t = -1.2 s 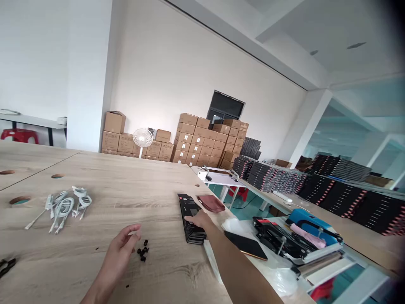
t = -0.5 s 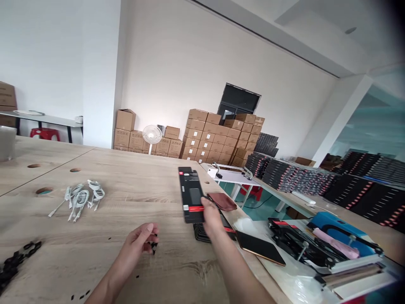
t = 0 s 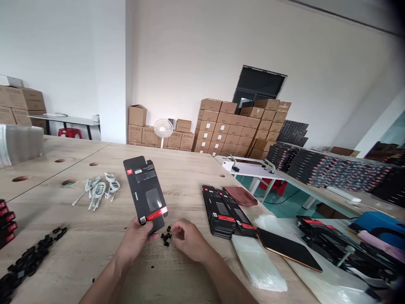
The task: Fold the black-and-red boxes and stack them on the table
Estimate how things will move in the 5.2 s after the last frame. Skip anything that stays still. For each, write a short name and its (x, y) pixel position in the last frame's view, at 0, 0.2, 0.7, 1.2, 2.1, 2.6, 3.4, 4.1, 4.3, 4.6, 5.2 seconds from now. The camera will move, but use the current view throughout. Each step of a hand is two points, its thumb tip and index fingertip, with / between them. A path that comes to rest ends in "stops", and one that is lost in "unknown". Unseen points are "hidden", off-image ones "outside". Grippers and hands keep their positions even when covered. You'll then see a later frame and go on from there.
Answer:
black-and-red box: (146, 193) (153, 196) (161, 192) (163, 192) (170, 193) (153, 232) (170, 245) (162, 248) (165, 248) (165, 249) (166, 257)
left hand: (157, 220)/(156, 215) (159, 226)/(158, 220) (162, 220)/(164, 215) (164, 220)/(166, 217) (171, 222)/(178, 222) (154, 218)/(167, 222) (167, 219)/(187, 244) (159, 215)/(158, 222) (163, 217)/(155, 208) (163, 215)/(162, 209) (170, 226)/(171, 227)
right hand: (179, 238)/(175, 232) (173, 239)/(170, 237) (176, 230)/(172, 235) (176, 225)/(175, 229) (178, 211)/(181, 208) (167, 237)/(174, 238) (184, 222)/(175, 227) (169, 229)/(172, 214) (173, 224)/(176, 208) (174, 225)/(172, 212) (177, 220)/(176, 221)

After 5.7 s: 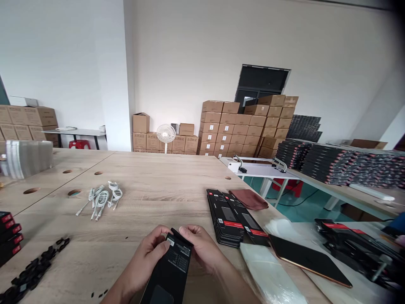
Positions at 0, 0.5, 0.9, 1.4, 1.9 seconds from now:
left hand: (171, 239)/(174, 237) (171, 241)/(170, 231) (172, 242)/(173, 230) (173, 243)/(175, 238) (165, 230)/(167, 231)
right hand: (180, 227)/(179, 236) (178, 233)/(182, 240) (178, 235)/(182, 240) (178, 239)/(181, 243) (179, 231)/(171, 234)

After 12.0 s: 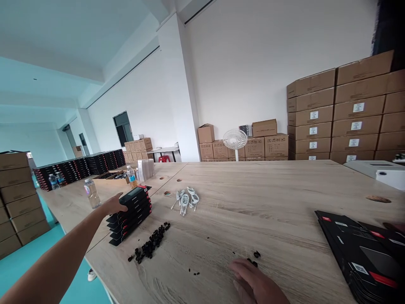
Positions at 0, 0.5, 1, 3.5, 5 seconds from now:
black-and-red box: (364, 252) (364, 252) (364, 252) (310, 216) (248, 211)
left hand: (127, 207)/(122, 192) (128, 197)/(120, 193) (128, 204)/(122, 192) (298, 223)/(296, 224) (244, 251)/(256, 254)

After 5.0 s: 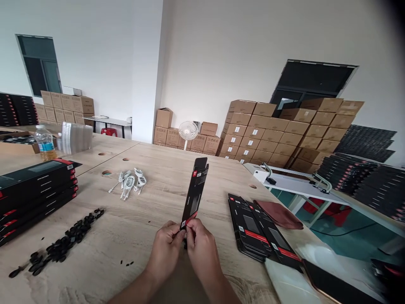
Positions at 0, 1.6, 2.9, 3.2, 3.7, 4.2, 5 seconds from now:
black-and-red box: (195, 194) (196, 234) (186, 258) (187, 260) (183, 267) (190, 272) (181, 266)
left hand: (185, 229)/(193, 230) (190, 236)/(191, 253) (184, 225)/(183, 223) (184, 232)/(188, 222) (182, 239)/(193, 230) (183, 247)/(186, 221) (179, 233)/(182, 224)

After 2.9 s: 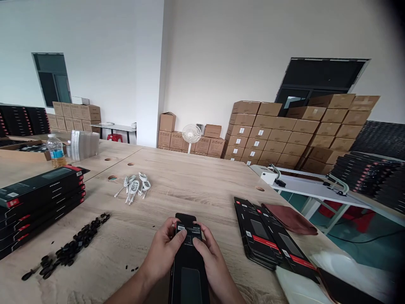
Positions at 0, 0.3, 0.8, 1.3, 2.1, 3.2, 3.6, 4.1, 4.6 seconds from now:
black-and-red box: (39, 183) (39, 183) (39, 183) (39, 183) (39, 183) (94, 180) (169, 242) (185, 220) (194, 214)
black-and-red box: (189, 263) (190, 267) (186, 273) (192, 278) (183, 271) (182, 239) (180, 219) (181, 219) (192, 214)
left hand: (187, 230)/(186, 227) (187, 237)/(192, 227) (185, 245)/(196, 235) (187, 252)/(189, 225) (182, 238)/(185, 228) (88, 202)/(72, 186) (163, 229)/(159, 228) (164, 224)/(159, 208) (63, 186)/(47, 176)
right hand: (196, 234)/(194, 222) (205, 227)/(200, 236) (202, 234)/(201, 237) (201, 238)/(203, 246) (196, 247)/(189, 230) (208, 228)/(204, 217) (200, 233)/(204, 222) (193, 237)/(189, 222) (202, 230)/(197, 220)

